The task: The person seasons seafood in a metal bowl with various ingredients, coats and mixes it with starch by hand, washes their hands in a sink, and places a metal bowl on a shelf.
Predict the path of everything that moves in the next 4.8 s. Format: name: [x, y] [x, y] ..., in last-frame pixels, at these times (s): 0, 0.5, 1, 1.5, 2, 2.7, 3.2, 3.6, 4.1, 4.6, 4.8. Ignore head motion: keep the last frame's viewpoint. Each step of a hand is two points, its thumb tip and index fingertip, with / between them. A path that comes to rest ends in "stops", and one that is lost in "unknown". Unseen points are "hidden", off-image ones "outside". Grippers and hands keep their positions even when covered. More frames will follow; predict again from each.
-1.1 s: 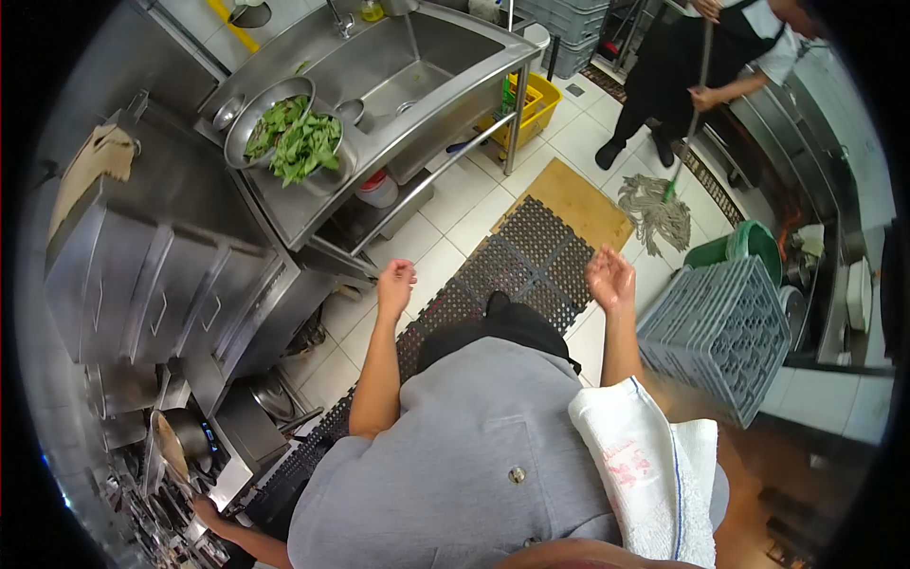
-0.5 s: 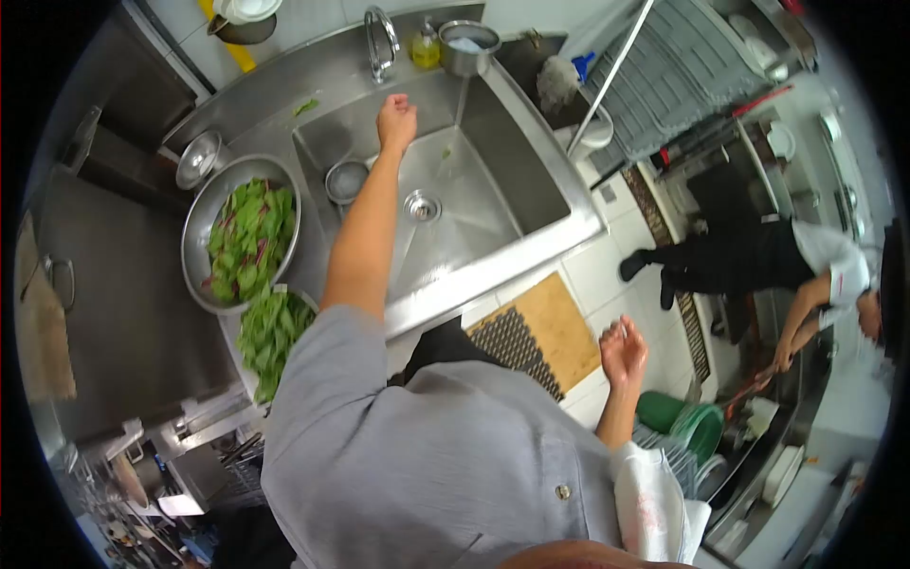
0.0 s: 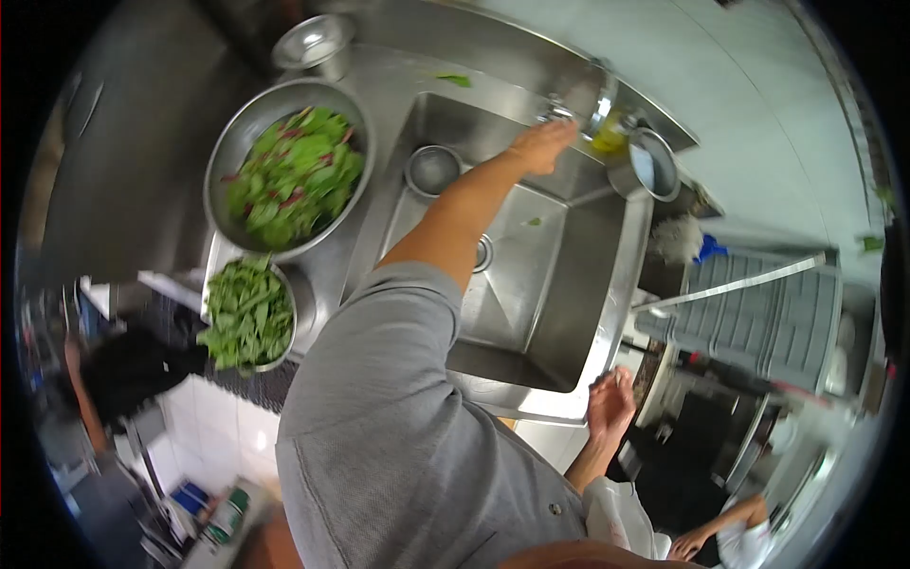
chrome faucet handle: [556, 112] [554, 116] [554, 116] [554, 116] [554, 116] [554, 116] [558, 115] [560, 116] [532, 147] hidden hidden
left hand: [553, 158]/[575, 130] [461, 198]/[460, 189] [492, 194]/[487, 191] [526, 151]/[541, 153] [550, 158]/[552, 159] [526, 147]/[551, 153] [509, 218]/[511, 218] [332, 399]/[332, 394] [292, 459]/[280, 453] [282, 479]/[280, 474] [306, 489]/[307, 485]
right hand: [626, 380]/[621, 369] [525, 148]/[519, 144] [543, 135]/[538, 141] [535, 148]/[522, 138] [517, 168]/[512, 156] [529, 147]/[534, 152] [557, 120]/[559, 122] [572, 104]/[565, 104] [495, 240]/[492, 237] [238, 399]/[233, 393] [224, 387]/[222, 382]

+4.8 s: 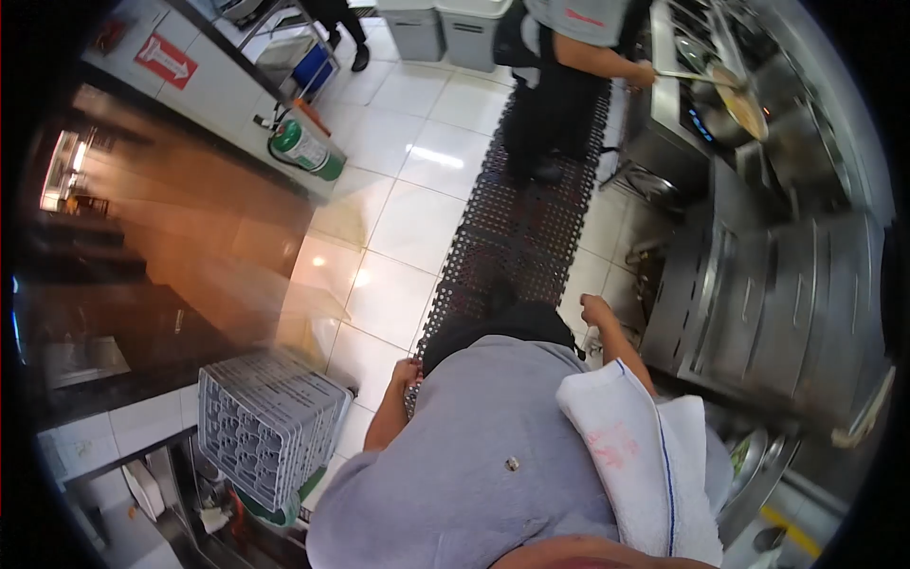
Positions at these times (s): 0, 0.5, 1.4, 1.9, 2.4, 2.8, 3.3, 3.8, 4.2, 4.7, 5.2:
left hand: [422, 368]/[424, 365] [403, 300]/[404, 301] [331, 96]/[332, 99] [310, 33]/[311, 34] [318, 47]/[317, 51] outside outside outside outside outside outside
right hand: [581, 320]/[578, 306] [457, 150]/[456, 147] [413, 23]/[414, 25] [393, 1]/[395, 4] outside outside outside outside outside outside outside

